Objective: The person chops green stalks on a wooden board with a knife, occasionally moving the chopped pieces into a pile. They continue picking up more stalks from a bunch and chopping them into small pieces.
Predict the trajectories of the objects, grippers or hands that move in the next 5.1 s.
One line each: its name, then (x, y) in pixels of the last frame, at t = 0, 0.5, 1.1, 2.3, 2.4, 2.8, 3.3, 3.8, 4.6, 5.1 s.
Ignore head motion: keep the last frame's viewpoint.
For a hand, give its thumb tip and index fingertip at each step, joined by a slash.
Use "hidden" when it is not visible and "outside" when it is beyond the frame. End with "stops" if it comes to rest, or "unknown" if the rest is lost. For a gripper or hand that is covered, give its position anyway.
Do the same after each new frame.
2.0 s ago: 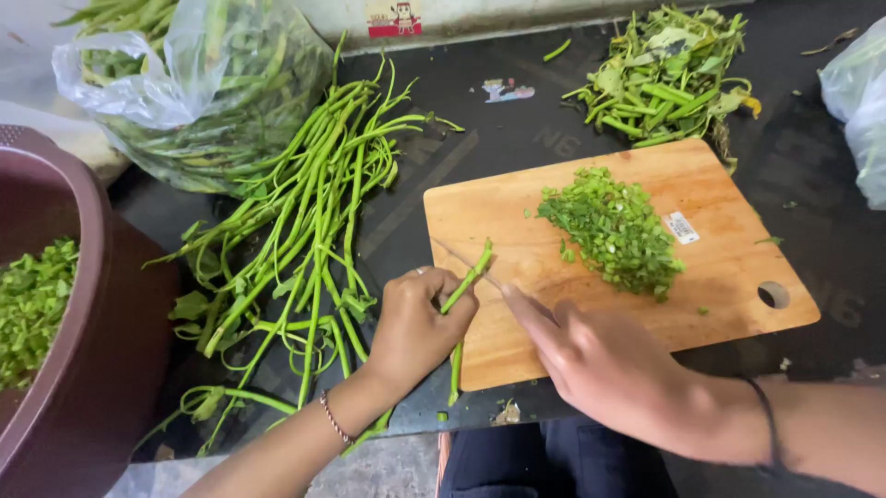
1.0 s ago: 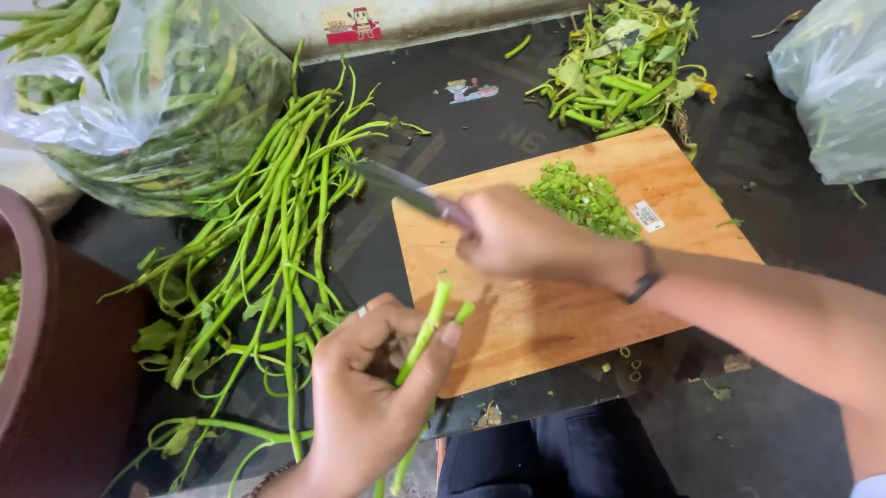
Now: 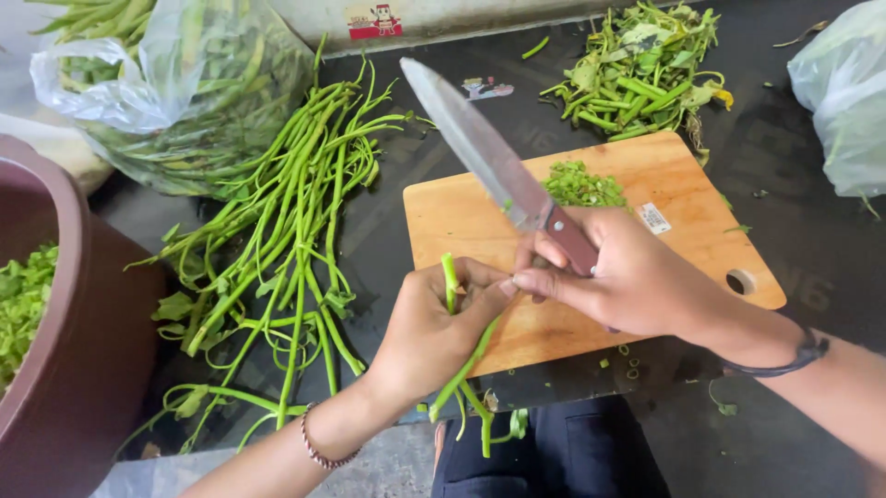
kitchen knife with brown handle: (501, 173) (544, 163) (560, 230) (545, 291) (545, 293) (546, 296) (533, 281) (512, 252) (540, 278) (530, 285)
small bunch of green stalks: (464, 346) (465, 376) (494, 330) (512, 271) (512, 272) (514, 272) (517, 271) (510, 270) (499, 267) (500, 266)
left hand: (511, 286)/(509, 297) (515, 334)/(531, 360) (501, 337)/(493, 321) (514, 282)/(512, 260) (516, 284)/(514, 266) (516, 284)/(511, 271) (518, 284)/(516, 269) (510, 286)/(510, 268) (500, 277)/(495, 266) (501, 276)/(495, 272)
right hand: (525, 280)/(579, 264) (502, 291)/(576, 300) (552, 320)/(588, 325) (595, 368)/(587, 323) (599, 378)/(588, 333) (596, 376)/(586, 332) (578, 362)/(566, 312) (555, 327)/(540, 272) (580, 354)/(570, 303) (575, 358)/(562, 306)

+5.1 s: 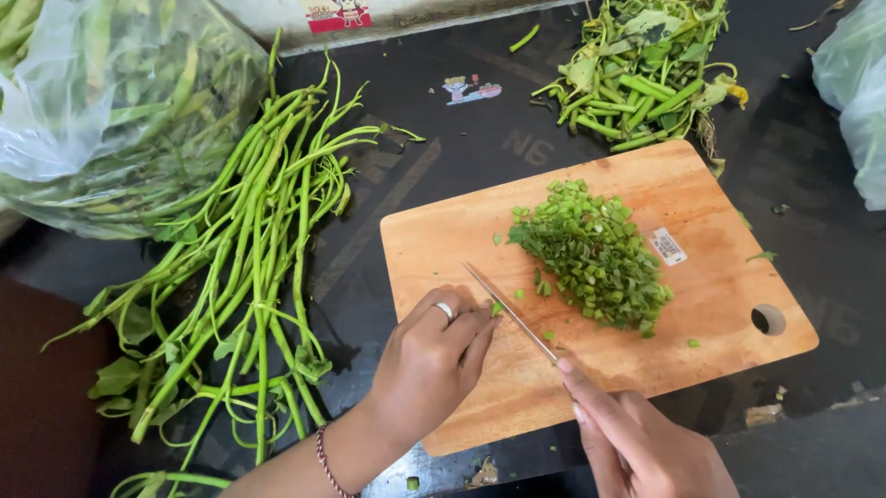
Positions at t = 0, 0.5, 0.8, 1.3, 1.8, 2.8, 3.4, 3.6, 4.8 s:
kitchen knife with brown handle: (526, 329) (502, 306) (498, 302) (475, 276) (527, 321) (505, 311) (479, 282) (508, 309) (510, 315)
small bunch of green stalks: (490, 314) (489, 314) (488, 316) (484, 318) (468, 342) (477, 332) (482, 324) (481, 322) (475, 308)
left hand: (492, 325)/(485, 322) (490, 329)/(491, 316) (490, 327)/(489, 316) (490, 330)/(485, 325) (487, 331)/(481, 322) (492, 327)/(490, 320) (486, 328)/(484, 323) (485, 323)/(480, 318) (477, 319)/(473, 298)
right hand: (582, 415)/(565, 358) (561, 403)/(535, 339) (553, 401)/(529, 331) (523, 363)/(508, 304) (576, 399)/(563, 343) (556, 410)/(538, 349) (530, 369)/(511, 311) (565, 401)/(544, 340) (563, 392)/(549, 344)

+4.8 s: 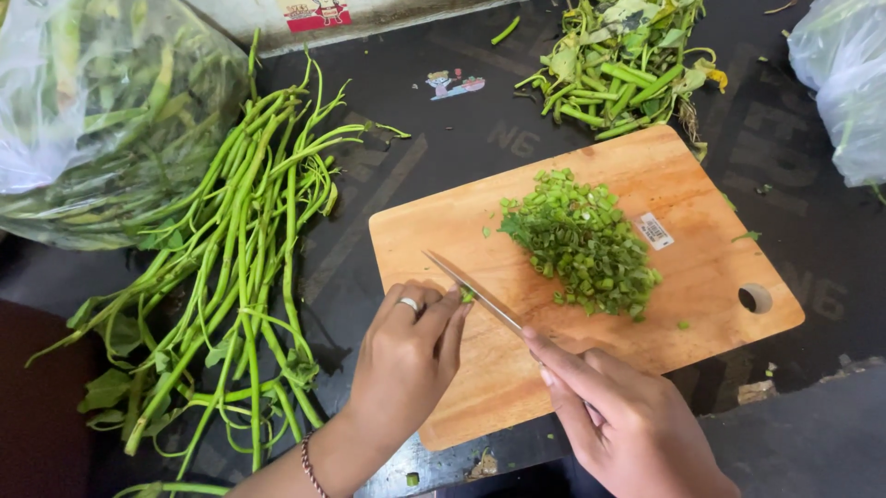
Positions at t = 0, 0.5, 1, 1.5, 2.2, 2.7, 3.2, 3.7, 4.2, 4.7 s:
kitchen knife with brown handle: (494, 307) (479, 300) (431, 261) (549, 289) (482, 309) (451, 288) (486, 321) (487, 299) (545, 299) (526, 296)
small bunch of green stalks: (460, 302) (450, 314) (434, 334) (438, 322) (438, 329) (436, 334) (438, 328) (440, 332) (443, 323) (453, 295)
left hand: (462, 312)/(457, 291) (458, 319)/(453, 319) (452, 324)/(448, 322) (454, 313)/(451, 307) (459, 319)/(454, 314) (458, 323)/(449, 325) (456, 316)/(446, 316) (466, 325)/(460, 320) (475, 313)/(468, 309) (485, 287)/(482, 280)
right hand: (549, 381)/(534, 334) (544, 399)/(515, 331) (483, 350)/(465, 289) (591, 372)/(580, 316) (543, 395)/(520, 338) (516, 376)/(484, 305) (541, 418)/(519, 349) (543, 391)/(522, 320) (586, 369)/(576, 309) (570, 375)/(555, 316)

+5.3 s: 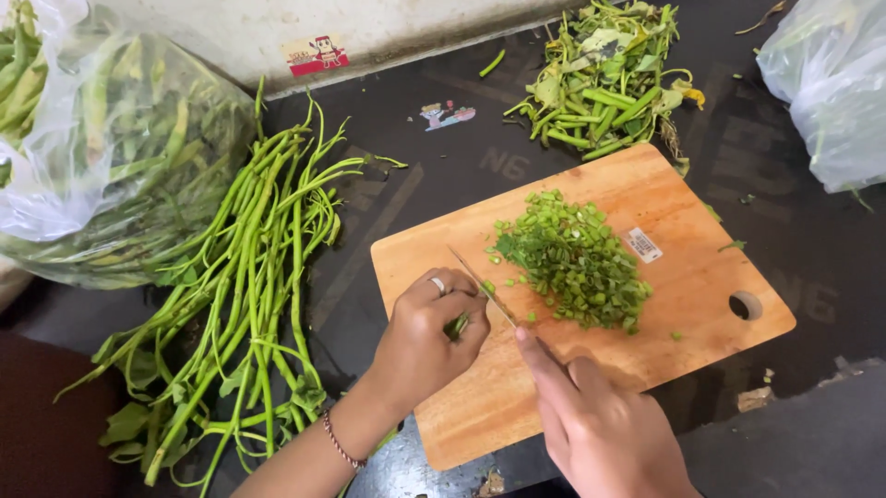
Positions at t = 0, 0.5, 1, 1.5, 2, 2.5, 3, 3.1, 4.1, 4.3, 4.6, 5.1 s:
kitchen knife with brown handle: (494, 300) (483, 283) (478, 275) (465, 266) (524, 300) (499, 306) (476, 290) (472, 287) (545, 294) (515, 321) (505, 317) (480, 302)
left hand: (481, 314)/(479, 309) (481, 313)/(481, 308) (481, 313)/(480, 307) (483, 318)/(478, 314) (479, 312)/(477, 302) (473, 313)/(468, 304) (472, 317)/(470, 308) (472, 317)/(471, 308) (480, 322)/(468, 317) (481, 323)/(468, 317) (479, 323)/(468, 326) (485, 330)/(478, 329)
right hand: (549, 390)/(528, 333) (528, 369)/(509, 305) (521, 357)/(511, 304) (512, 345)/(497, 294) (560, 368)/(556, 316) (549, 389)/(528, 326) (527, 368)/(509, 320) (526, 367)/(504, 316) (577, 360)/(571, 311) (559, 386)/(547, 335) (558, 394)/(541, 341) (544, 393)/(512, 326)

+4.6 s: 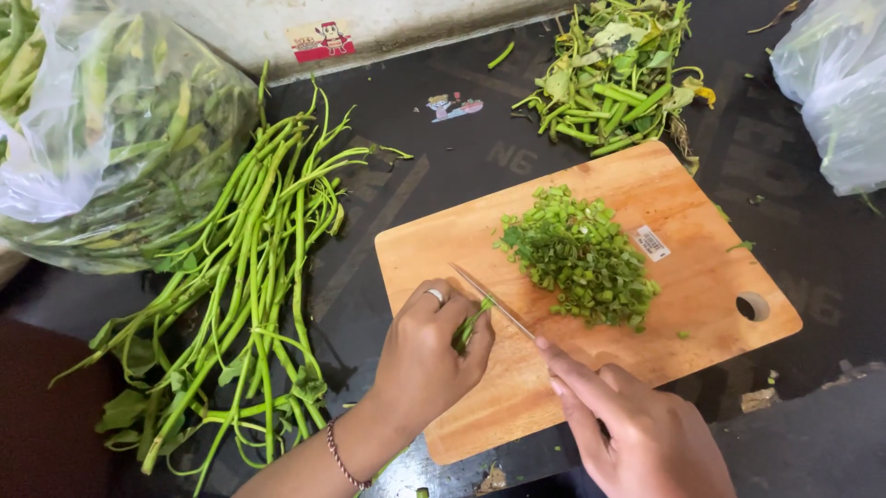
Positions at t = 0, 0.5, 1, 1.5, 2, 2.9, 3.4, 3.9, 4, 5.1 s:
kitchen knife with brown handle: (509, 315) (484, 300) (470, 281) (517, 325) (517, 291) (512, 320) (489, 301) (477, 293) (476, 291) (521, 329)
right hand: (562, 394)/(545, 340) (547, 392)/(516, 324) (524, 362)/(504, 307) (574, 410)/(545, 346) (557, 358)/(546, 314) (564, 404)/(542, 344) (546, 395)/(520, 328) (525, 376)/(506, 314) (524, 374)/(506, 315) (578, 411)/(561, 357)

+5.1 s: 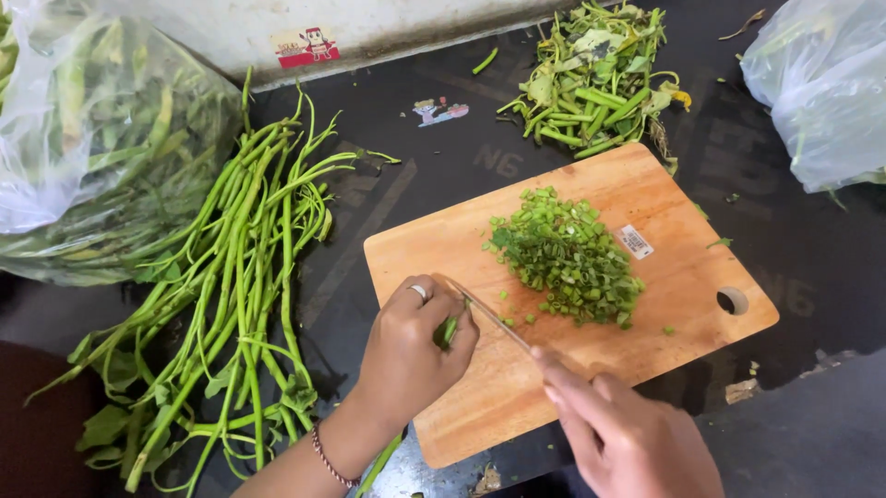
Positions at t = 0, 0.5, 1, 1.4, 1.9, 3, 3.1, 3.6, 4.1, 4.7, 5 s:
kitchen knife with brown handle: (504, 328) (531, 315) (514, 328) (519, 328) (507, 329) (463, 281) (462, 282) (505, 314) (549, 292) (538, 335) (537, 338)
small bunch of green stalks: (446, 331) (460, 339) (459, 342) (462, 342) (463, 349) (464, 348) (465, 348) (453, 340) (463, 341) stops
left hand: (464, 317)/(457, 316) (487, 328)/(478, 328) (485, 329)/(476, 331) (486, 329)/(479, 328) (487, 336)/(485, 330) (487, 336)/(476, 337) (486, 335)/(475, 336) (477, 326)/(468, 325) (484, 336)/(480, 326) (479, 337)/(470, 323) (481, 339)/(480, 320)
right hand: (561, 408)/(544, 354) (582, 388)/(573, 340) (559, 401)/(549, 348) (565, 405)/(551, 347) (564, 413)/(541, 354) (515, 370)/(493, 305) (518, 374)/(494, 310) (563, 390)/(548, 339) (591, 346)/(582, 296) (586, 396)/(573, 348) (582, 405)/(572, 356)

